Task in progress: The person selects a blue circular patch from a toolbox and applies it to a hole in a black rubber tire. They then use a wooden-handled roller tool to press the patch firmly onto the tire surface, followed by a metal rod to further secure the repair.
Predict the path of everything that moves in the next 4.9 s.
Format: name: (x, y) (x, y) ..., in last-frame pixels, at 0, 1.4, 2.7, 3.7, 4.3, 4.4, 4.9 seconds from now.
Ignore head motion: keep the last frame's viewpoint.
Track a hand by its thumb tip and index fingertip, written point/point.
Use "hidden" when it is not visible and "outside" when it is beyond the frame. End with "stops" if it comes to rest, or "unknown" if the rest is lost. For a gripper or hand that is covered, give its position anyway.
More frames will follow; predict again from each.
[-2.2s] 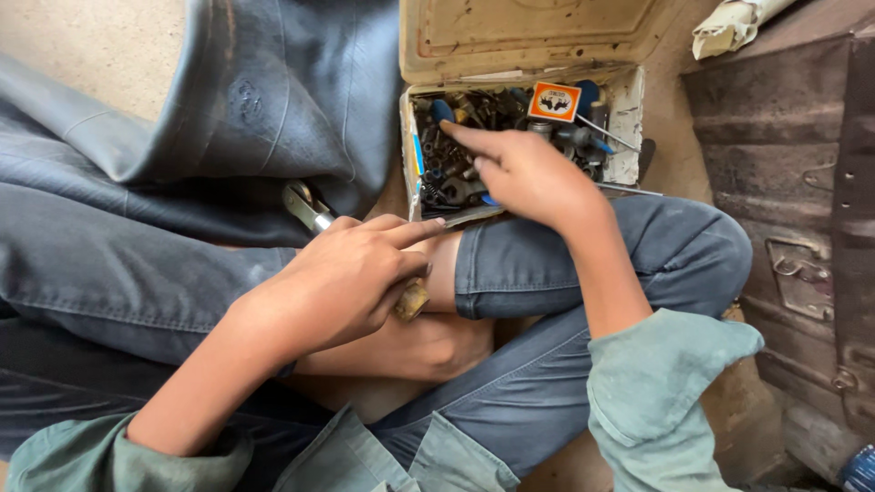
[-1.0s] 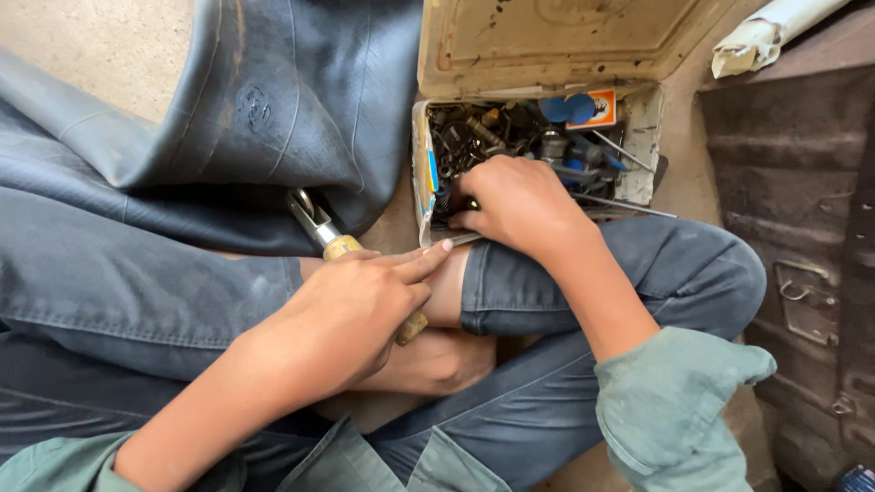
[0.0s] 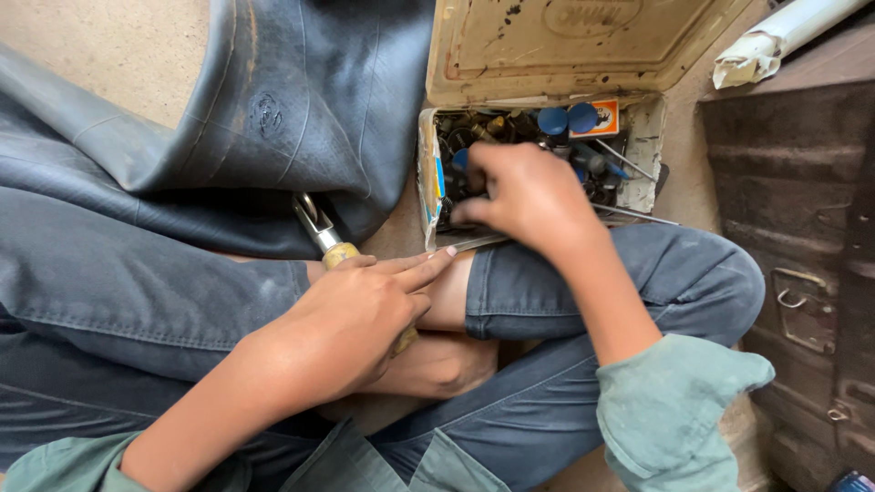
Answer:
round blue-backed repair patch: hidden hidden (478, 178) (463, 206) (468, 201) (472, 203) (511, 191)
spare round repair patch: hidden hidden hidden hidden (449, 192) (450, 192) (501, 210)
left hand: (394, 337)/(405, 314) (394, 333)/(406, 309) (414, 314)/(419, 289) (456, 234)/(441, 221) (432, 199)/(431, 200) (432, 201)/(431, 202) (459, 217)/(446, 236)
right hand: (457, 214)/(484, 181) (550, 173)/(550, 158) (496, 171)/(494, 173) (483, 216)/(475, 176) (491, 208)/(480, 171) (495, 209)/(485, 176) (536, 196)/(522, 170)

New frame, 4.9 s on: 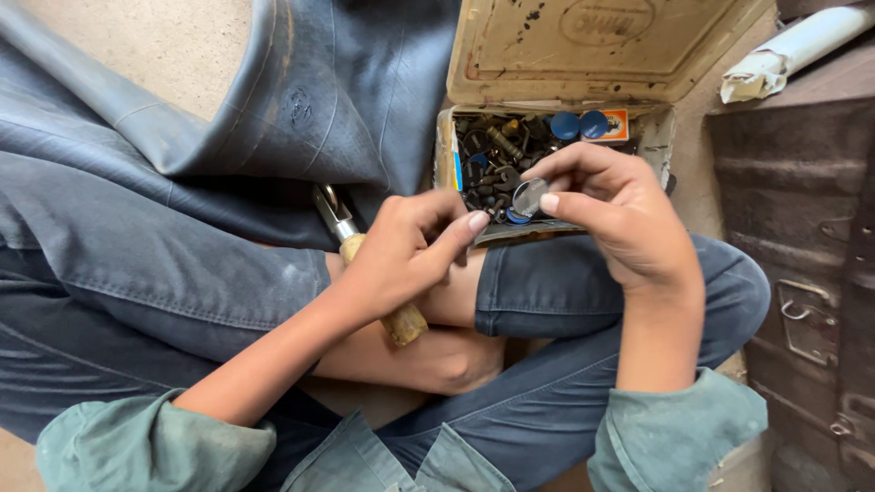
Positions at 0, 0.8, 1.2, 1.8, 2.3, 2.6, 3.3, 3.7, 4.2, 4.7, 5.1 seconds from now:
round blue-backed repair patch: (529, 197) (483, 235) (491, 237) (486, 224) (474, 227) (474, 224) (463, 219) (457, 220) (461, 221) stops
left hand: (478, 220)/(464, 238) (476, 245)/(476, 254) (476, 256)/(475, 264) (454, 221)/(466, 236) (455, 220)/(452, 220) (454, 221)/(453, 215) (450, 229)/(451, 195) (450, 226)/(454, 200) (451, 229)/(454, 202) stops
right hand: (552, 202)/(540, 178) (496, 202)/(492, 227) (514, 192)/(493, 221) (503, 220)/(495, 227) (501, 236)/(488, 224) (491, 241)/(493, 225) (472, 246)/(481, 217) (470, 244)/(476, 220) (472, 245)/(470, 226) (483, 238)/(475, 227) (486, 233)/(478, 224)

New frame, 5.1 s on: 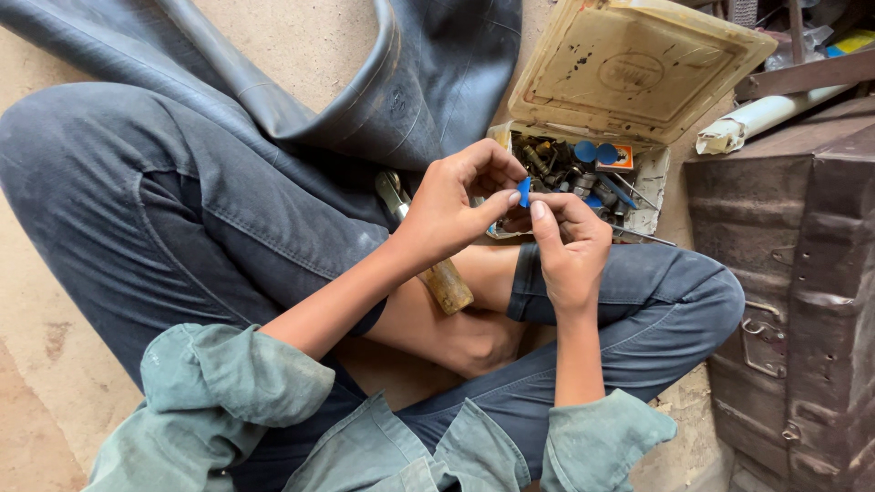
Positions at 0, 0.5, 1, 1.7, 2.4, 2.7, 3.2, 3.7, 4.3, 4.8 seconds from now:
black rubber inner tube: (407, 112) (407, 112) (407, 112) (407, 112) (407, 112) (407, 112) (407, 112) (407, 112) (394, 102) (390, 105)
round blue-backed repair patch: (524, 193) (522, 196) (525, 194) (524, 192) (524, 201) (486, 167) (478, 159) (478, 147) (393, 78) (378, 83)
left hand: (513, 196)/(517, 177) (511, 197)/(516, 180) (509, 194)/(511, 181) (513, 187)/(513, 178) (512, 199)/(507, 184) (475, 168)/(457, 160) (468, 171)/(453, 154) outside (345, 90)/(361, 56) (342, 90)/(360, 55)
right hand: (537, 207)/(528, 201) (534, 205)/(535, 206) (589, 193)/(575, 209) (535, 206)/(538, 188) (534, 203)/(535, 180) (486, 209)/(499, 185) (488, 180)/(495, 164) (487, 145)/(481, 132) (404, 73)/(404, 62) (385, 79)/(387, 73)

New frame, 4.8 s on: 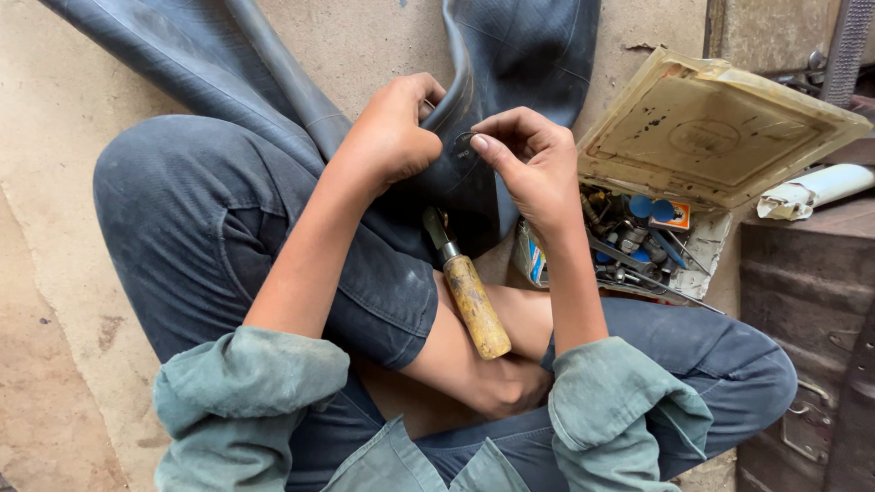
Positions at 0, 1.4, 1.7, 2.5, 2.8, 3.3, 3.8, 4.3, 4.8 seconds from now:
round blue-backed repair patch: (468, 144) (458, 146) (460, 147) (468, 150) (537, 125) (460, 151) stops
left hand: (428, 142)/(449, 109) (439, 148)/(448, 109) (449, 149)/(440, 112) (444, 138)/(450, 113) (431, 139)/(444, 115) (438, 139)/(444, 114) (453, 147)/(442, 117) (450, 154)/(441, 113) (448, 153)/(441, 114)
right hand: (476, 142)/(478, 135) (468, 141)/(470, 134) (469, 143)/(470, 137) (477, 145)/(479, 136) (543, 115)/(542, 110) (472, 141)/(472, 138) (471, 140)/(472, 139) (491, 129)/(481, 123) (472, 160)/(472, 150)

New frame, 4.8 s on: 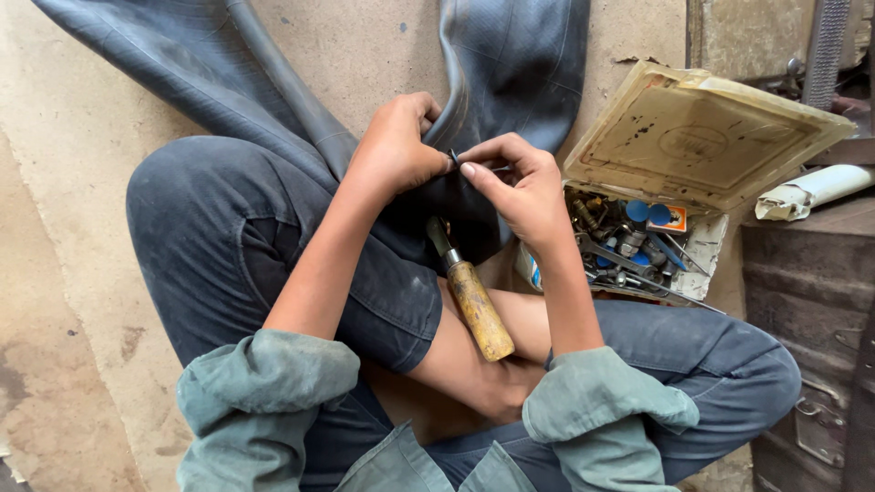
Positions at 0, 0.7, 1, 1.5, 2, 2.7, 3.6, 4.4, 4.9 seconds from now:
right hand: (469, 170)/(468, 160) (454, 178)/(457, 159) (457, 168)/(458, 162) (451, 171)/(460, 164) (451, 173)/(457, 163) (450, 178)/(463, 164) (449, 175)/(460, 153) (454, 167)/(456, 152) (452, 165)/(459, 164)

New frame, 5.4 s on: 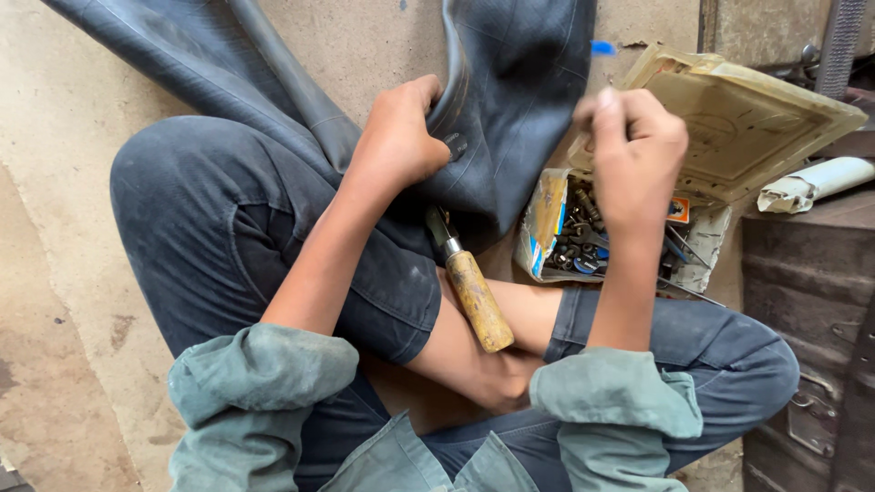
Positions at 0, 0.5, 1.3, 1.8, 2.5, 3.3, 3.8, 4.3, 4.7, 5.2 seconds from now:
black rubber inner tube: (472, 153) (463, 154) (459, 161) (475, 142) (440, 123) (410, 138) (389, 103) (354, 74) (372, 84) (362, 82)
wooden-handled roller tool: (468, 279) (468, 279) (468, 279) (470, 270) (504, 130) (505, 66) (493, 22) (488, 41) (480, 56) (396, 102)
round blue-backed repair patch: (455, 145) (453, 143) (456, 142) (452, 116) (447, 85) (423, 76) (404, 69) (376, 63) stops
left hand: (432, 142)/(438, 107) (446, 143)/(448, 115) (443, 146)/(460, 118) (454, 118)/(467, 85) (423, 70)/(428, 38) (411, 95)/(404, 63) (282, 90)/(256, 60) (320, 22)/outside (340, 112)/(383, 17) (339, 119)/(377, 15)
right hand: (604, 93)/(586, 111) (452, 137)/(488, 91) (478, 120)/(479, 102) (454, 298)/(486, 258) (469, 152)/(508, 114) (459, 81)/(505, 14) (446, 25)/outside (460, 35)/outside (455, 88)/(475, 32) (381, 141)/(360, 51)

